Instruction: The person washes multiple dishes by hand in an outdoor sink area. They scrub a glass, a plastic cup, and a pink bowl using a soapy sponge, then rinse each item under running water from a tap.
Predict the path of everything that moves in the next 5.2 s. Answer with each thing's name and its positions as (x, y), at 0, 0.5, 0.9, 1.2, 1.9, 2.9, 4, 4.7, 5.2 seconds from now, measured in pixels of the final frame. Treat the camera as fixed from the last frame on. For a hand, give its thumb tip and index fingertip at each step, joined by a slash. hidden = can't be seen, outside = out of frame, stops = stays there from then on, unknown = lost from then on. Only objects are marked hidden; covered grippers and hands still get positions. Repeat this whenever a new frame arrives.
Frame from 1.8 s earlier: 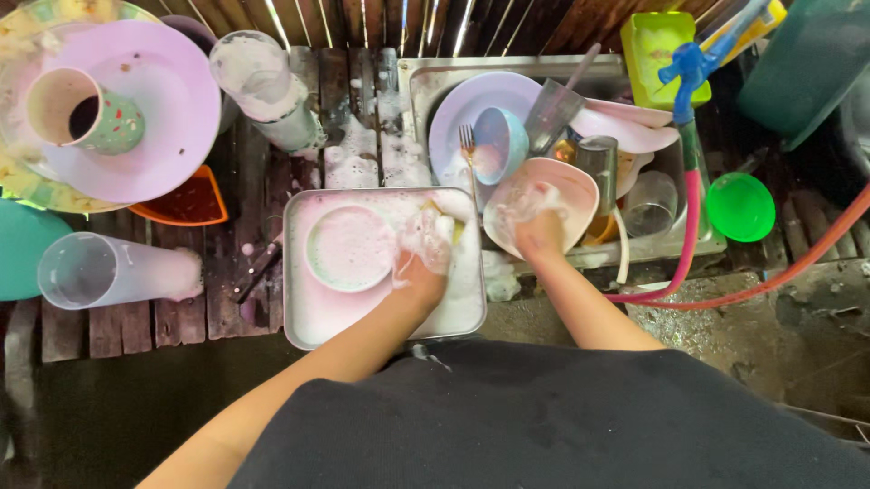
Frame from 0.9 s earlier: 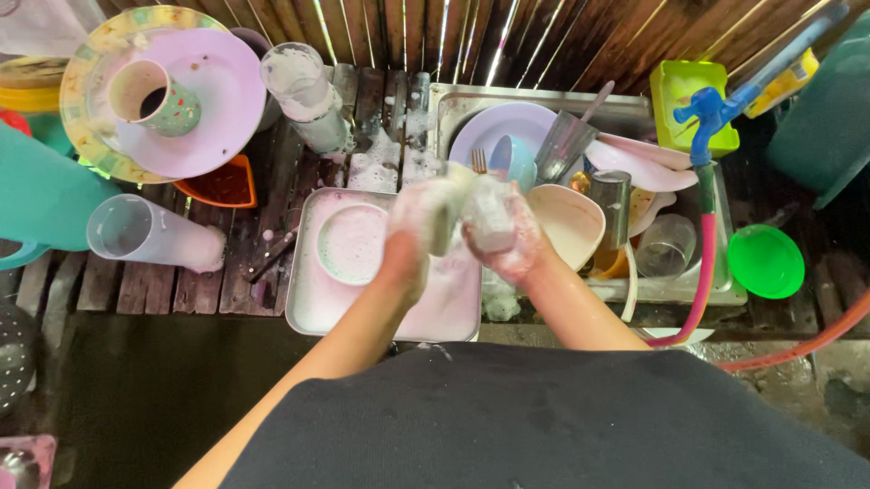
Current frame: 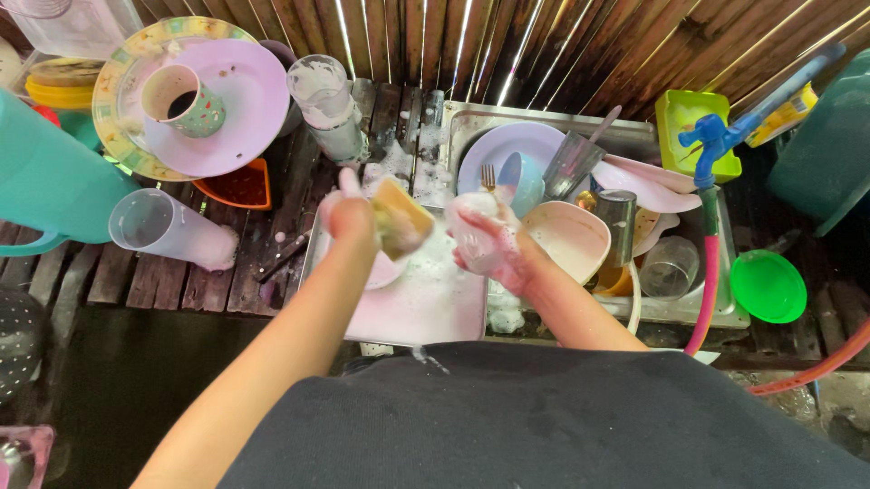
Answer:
small clear drinking glass: (476, 231) (503, 228) (490, 224) (462, 238) (474, 226) (453, 237) (450, 235) (469, 236) (499, 214)
yellow and green sponge: (401, 217) (445, 242) (451, 205) (445, 172) (465, 179) (455, 192) (462, 183) (478, 191) (440, 212)
left hand: (346, 166)/(360, 196) (455, 274)/(455, 251) (459, 204)/(459, 221) (481, 203)/(464, 157) (465, 172)/(477, 168) (462, 175)/(455, 186) (477, 175)/(475, 181) (492, 169)/(479, 185) (452, 202)/(438, 207)
right hand: (466, 212)/(470, 201) (541, 192)/(492, 200) (521, 189)/(481, 197) (468, 215)/(474, 197) (461, 211)/(449, 198) (426, 226)/(429, 203) (434, 221)/(426, 204) (456, 218)/(445, 203) (527, 193)/(500, 193)

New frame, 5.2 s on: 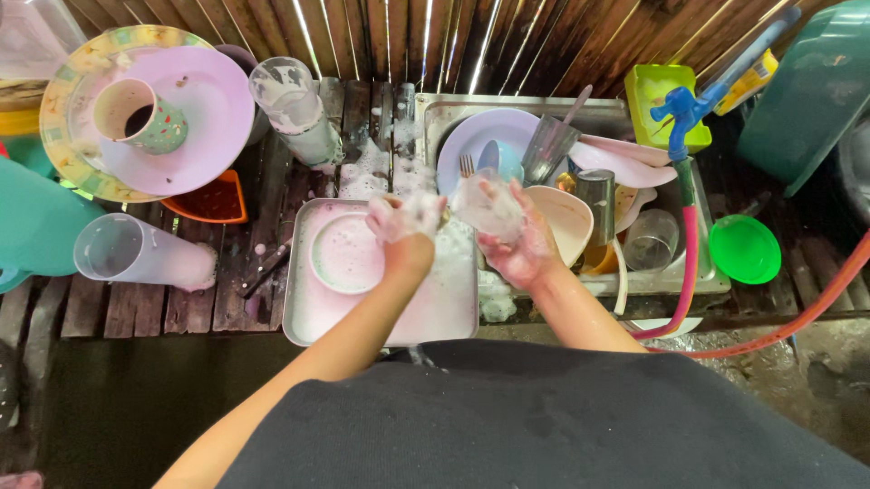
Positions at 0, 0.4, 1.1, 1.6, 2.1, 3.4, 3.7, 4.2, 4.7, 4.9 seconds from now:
small clear drinking glass: (488, 209) (516, 228) (500, 196) (482, 206) (467, 191) (484, 216) (488, 214) (477, 202) (492, 195) (487, 197)
yellow and green sponge: (428, 212) (426, 232) (459, 206) (465, 214) (456, 202) (465, 178) (466, 202) (469, 192) (469, 184) (479, 192)
left hand: (439, 201)/(425, 207) (439, 256)/(432, 236) (447, 207)/(454, 195) (466, 228)/(467, 220) (451, 200)/(460, 193) (451, 204)/(451, 191) (467, 252)/(472, 238) (479, 216)/(483, 189) (485, 218)/(493, 197) (478, 207)/(492, 174)
right hand: (515, 185)/(487, 188) (539, 193)/(515, 218) (527, 175)/(501, 172) (490, 173)/(470, 182) (470, 179)/(458, 166) (519, 184)/(478, 170) (510, 186)/(483, 186) (483, 189)/(472, 173) (494, 173)/(481, 157) (493, 189)/(484, 154)

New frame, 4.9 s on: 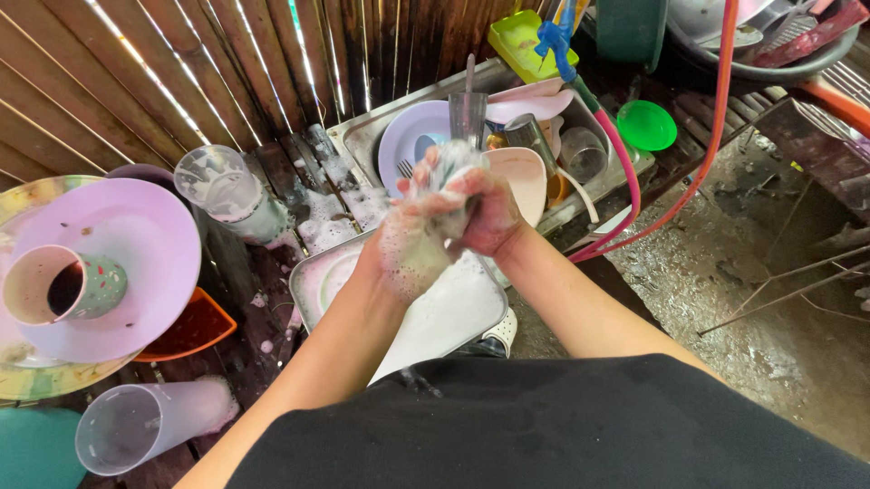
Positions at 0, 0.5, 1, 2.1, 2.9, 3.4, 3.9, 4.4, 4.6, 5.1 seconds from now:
small clear drinking glass: (455, 190) (449, 188) (458, 235) (463, 257) (483, 243) (472, 238) (475, 246) (478, 252) (480, 255) (462, 252)
yellow and green sponge: (442, 190) (434, 194) (434, 201) (421, 233) (490, 205) (461, 197) (508, 196) (510, 207) (504, 205) (477, 204)
left hand: (450, 203)/(443, 170) (473, 212)/(458, 186) (473, 194)/(461, 199) (432, 249)/(432, 239) (492, 225)/(487, 187) (460, 160)/(427, 176) (522, 191)/(506, 158) (520, 192)/(488, 199) (515, 212)/(498, 213) (476, 182)/(457, 196)
right hand: (459, 180)/(432, 155) (460, 161)/(460, 157) (471, 193)/(426, 186) (447, 297)/(453, 246) (484, 207)/(457, 199) (463, 242)/(455, 181) (472, 210)/(469, 187) (474, 215)/(476, 196) (465, 226)/(473, 198) (429, 236)/(450, 192)

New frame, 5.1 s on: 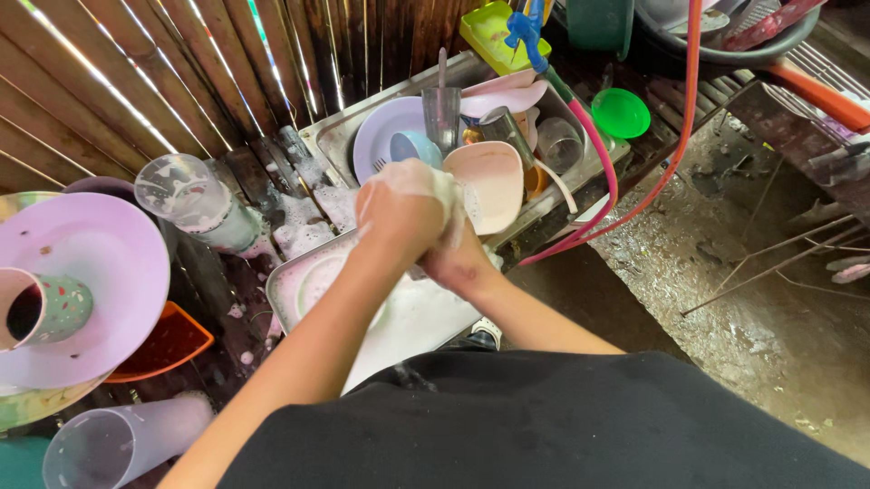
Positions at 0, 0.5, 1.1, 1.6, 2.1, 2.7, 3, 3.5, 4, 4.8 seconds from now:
small clear drinking glass: (432, 251) (439, 228) (438, 234) (450, 219) (441, 212) (435, 238) (425, 225) (435, 202) (362, 234) (217, 256)
yellow and green sponge: (446, 201) (420, 179) (436, 180) (437, 171) (436, 143) (422, 179) (408, 172) (413, 195) (337, 303) (213, 357)
left hand: (444, 178)/(426, 193) (443, 161)/(436, 167) (454, 156)/(443, 184) (439, 175)/(435, 160) (439, 158)/(435, 119) (445, 161)/(436, 178) (413, 142)/(416, 167) (416, 206)/(398, 170) (342, 235)/(365, 236) (175, 341)/(203, 340)
right hand: (397, 236)/(418, 190) (432, 216)/(403, 210) (443, 196)/(413, 201) (456, 163)/(434, 164) (459, 174)/(433, 158) (423, 223)/(404, 215) (444, 178)/(398, 190) (429, 163)/(426, 173) (311, 270)/(357, 222) (166, 311)/(199, 276)

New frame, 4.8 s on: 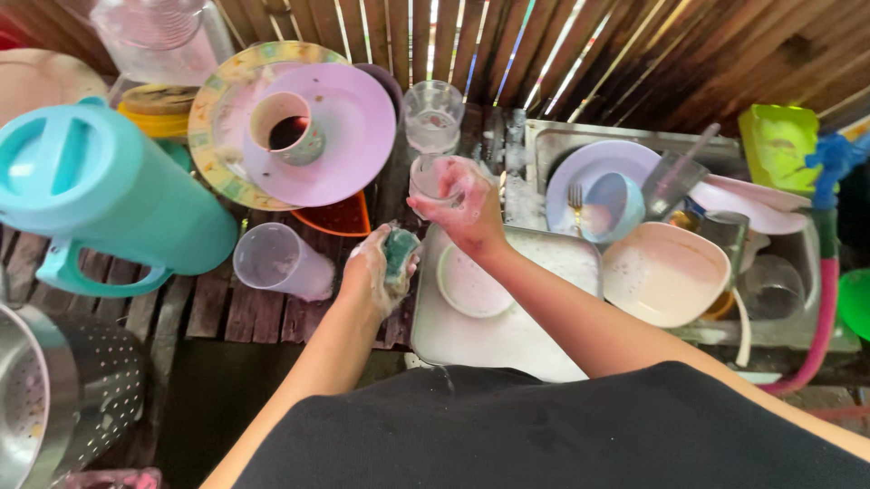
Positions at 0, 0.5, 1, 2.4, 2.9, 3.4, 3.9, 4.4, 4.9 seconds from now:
small clear drinking glass: (438, 183) (426, 199) (415, 202) stops
yellow and green sponge: (398, 255) (400, 254) (493, 233) (541, 312) (575, 343) (500, 282) (507, 283) (504, 275) (504, 275)
pink square bowl: (665, 274) (665, 274) (665, 274) (651, 278) (646, 260) (605, 242) (579, 239) (631, 225) (719, 165)
left hand: (385, 225)/(401, 238) (380, 220)/(399, 234) (501, 211)/(498, 212) (590, 343)/(559, 318) (596, 345)/(585, 327) (540, 282)/(516, 279) (514, 300)/(509, 274) (654, 228)/(633, 233) (770, 139)/(783, 135)
right hand: (414, 203)/(450, 194) (416, 219)/(430, 195) (556, 240)/(557, 236) (736, 303)/(720, 289) (785, 279)/(757, 264) (717, 255)/(700, 250) (678, 250)/(663, 248) (739, 244)/(717, 237) outside/(865, 181)

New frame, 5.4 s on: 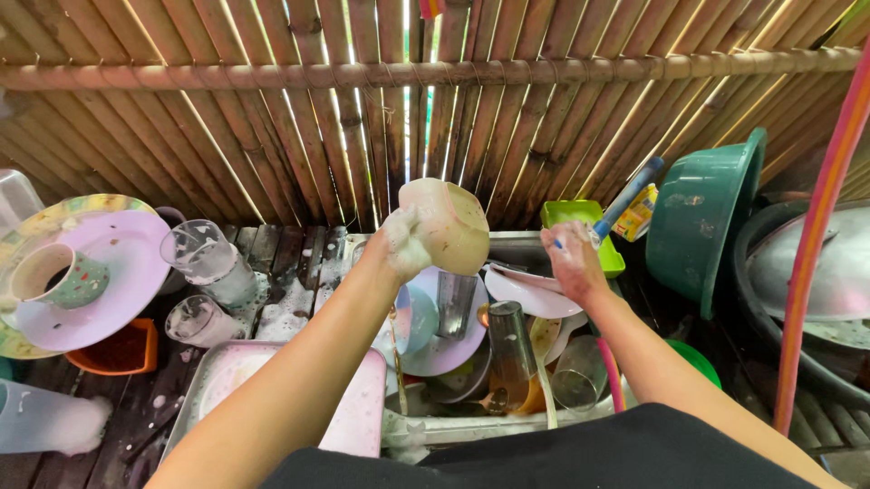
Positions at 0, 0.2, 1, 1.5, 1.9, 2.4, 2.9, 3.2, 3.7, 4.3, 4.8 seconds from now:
pink square bowl: (444, 227) (447, 222) (420, 211) (452, 229) (456, 248) (451, 226) (434, 221) (420, 237) (425, 231) (418, 249) (432, 241)
left hand: (422, 199)/(446, 191) (431, 189)/(453, 184) (412, 204)/(417, 197) (434, 201)/(402, 202) (465, 214)/(423, 214) (474, 203)/(443, 194) (459, 275)/(456, 260) (470, 248)/(438, 229) (470, 250)/(444, 230) (432, 254)/(414, 235) (453, 273)/(439, 291)
right hand: (543, 236)/(551, 238) (549, 233)/(553, 234) (440, 188)/(431, 185) (496, 204)/(463, 214) (498, 222)/(478, 237) (481, 220)/(447, 224) (489, 211)/(452, 219) (480, 221)/(436, 233) (483, 222)/(439, 237) (464, 213)/(434, 235) (485, 215)/(470, 220)

